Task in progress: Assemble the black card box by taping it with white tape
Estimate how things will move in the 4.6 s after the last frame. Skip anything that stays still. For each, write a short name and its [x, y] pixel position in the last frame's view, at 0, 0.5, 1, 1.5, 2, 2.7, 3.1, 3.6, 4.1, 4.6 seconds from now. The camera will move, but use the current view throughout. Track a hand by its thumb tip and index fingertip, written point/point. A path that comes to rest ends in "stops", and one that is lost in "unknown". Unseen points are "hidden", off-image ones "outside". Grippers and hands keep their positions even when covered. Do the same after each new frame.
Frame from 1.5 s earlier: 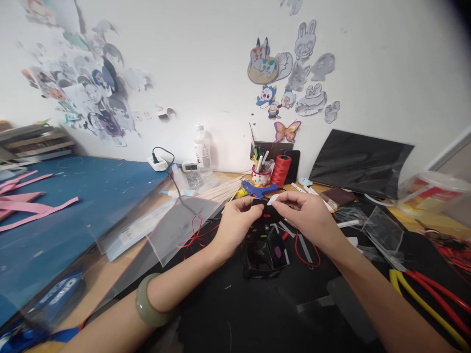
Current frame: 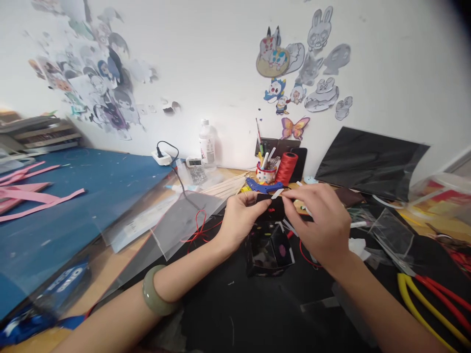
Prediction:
small strip of white tape: [277, 194] [277, 195] [274, 191] [272, 194] [277, 195] [276, 194] [321, 177] hidden hidden hidden
left hand: [273, 200]/[276, 200] [272, 202]/[275, 202] [272, 203]/[275, 201] [272, 206]/[275, 200] [272, 205]/[275, 200] [272, 206]/[275, 201] [273, 206]/[274, 202] [273, 205]/[277, 199] [273, 206]/[275, 182] [269, 202]/[273, 192]
right hand: [287, 199]/[284, 194] [280, 204]/[276, 198] [278, 205]/[275, 198] [279, 204]/[275, 200] [291, 195]/[284, 196] [284, 205]/[278, 201] [329, 180]/[324, 182] [307, 183]/[292, 192] [294, 189]/[276, 196] [287, 201]/[278, 201]

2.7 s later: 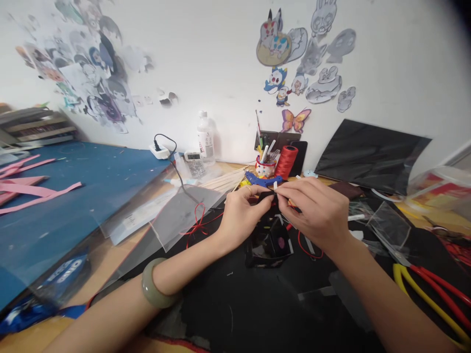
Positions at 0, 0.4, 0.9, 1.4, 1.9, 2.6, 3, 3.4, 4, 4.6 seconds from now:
black card box with lid and red string loop: [269, 236] [270, 235] [271, 234] [270, 234] [269, 234] [266, 233] [266, 242] [270, 243] [271, 246] [271, 248]
small strip of white tape: [276, 186] [322, 170] hidden hidden hidden hidden hidden hidden hidden hidden
left hand: [272, 198]/[274, 194] [273, 198]/[274, 195] [273, 197]/[277, 192] [272, 198]/[275, 174] [269, 194]/[273, 185] [265, 195]/[269, 190] [258, 221]/[266, 216] [268, 218]/[278, 213] [269, 220]/[278, 216] [274, 224]/[282, 218]
right hand: [284, 197]/[278, 193] [330, 172]/[325, 174] [307, 174]/[292, 185] [294, 180]/[276, 188] [287, 193]/[278, 194] [296, 195]/[290, 185] [299, 224]/[291, 218] [284, 223]/[280, 222] [284, 224]/[282, 226] [284, 229]/[280, 228]

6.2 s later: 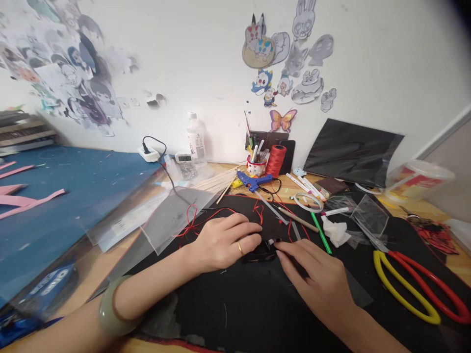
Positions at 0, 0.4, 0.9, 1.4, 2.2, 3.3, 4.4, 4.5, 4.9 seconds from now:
black card box with lid and red string loop: [262, 248] [260, 248] [259, 246] [260, 246] [258, 242] [260, 238] [254, 233] stops
left hand: [253, 241]/[259, 238] [251, 241]/[258, 238] [248, 242]/[258, 238] [248, 247]/[262, 242] [246, 239]/[262, 234] [249, 241]/[261, 231] [235, 242]/[256, 242] [237, 244]/[258, 240] [255, 262]/[254, 204]
right hand: [283, 253]/[276, 248] [278, 252]/[270, 241] [272, 253]/[266, 243] [279, 253]/[269, 249] [279, 250]/[268, 243] [282, 256]/[270, 250] [273, 243]/[272, 246] stops

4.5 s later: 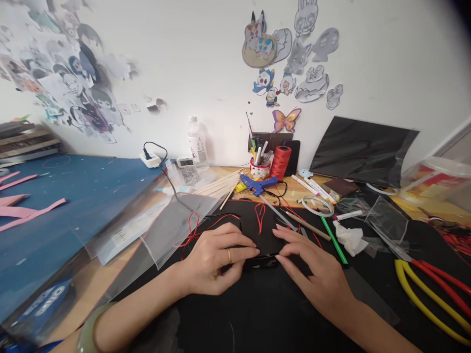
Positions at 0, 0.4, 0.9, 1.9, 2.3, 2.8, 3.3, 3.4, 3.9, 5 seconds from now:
left hand: [243, 257]/[266, 253] [264, 278]/[260, 211] [263, 267]/[266, 226] [264, 267]/[268, 229] [267, 269]/[270, 230] [269, 272]/[271, 227] [267, 285]/[257, 212] [266, 280]/[256, 212] [267, 274]/[255, 213] [267, 270]/[267, 223]
right hand: [283, 255]/[282, 259] [283, 255]/[281, 258] [284, 254]/[281, 258] [277, 253]/[267, 249] [279, 255]/[269, 254] [279, 259]/[270, 253] [295, 257]/[287, 251] [294, 257]/[287, 254] [290, 245]/[283, 230] [300, 250]/[284, 242]

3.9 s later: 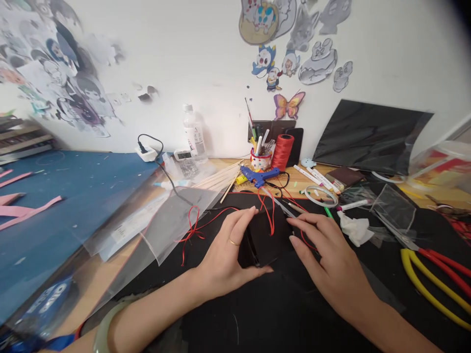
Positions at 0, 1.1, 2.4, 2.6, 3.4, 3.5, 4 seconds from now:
left hand: [270, 268]/[257, 207] [271, 265]/[271, 218] [272, 268]/[255, 198] stops
right hand: [295, 239]/[287, 223] [306, 245]/[287, 235] [279, 242]/[289, 243] [282, 243]/[296, 247] [277, 239]/[294, 259] [275, 243]/[295, 268] [277, 248]/[293, 262]

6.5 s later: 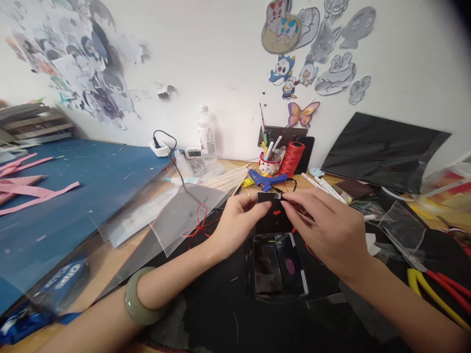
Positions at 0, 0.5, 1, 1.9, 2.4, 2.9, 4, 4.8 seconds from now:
black card box with lid and red string loop: [278, 255] [277, 260] [277, 259] [269, 261] [266, 261] [254, 254] [275, 260] [268, 240]
left hand: [274, 203]/[278, 206] [275, 203]/[278, 208] [277, 205]/[280, 208] [276, 210]/[284, 208] [281, 214]/[286, 215] [272, 218]/[279, 213] [277, 238]/[251, 264] [263, 226]/[239, 248]
right hand: [288, 206]/[284, 199] [288, 203]/[286, 202] [294, 203]/[292, 206] [295, 207]/[291, 208] [297, 210]/[292, 214] [317, 238]/[309, 233] [299, 280]/[288, 281] [292, 246]/[294, 243]

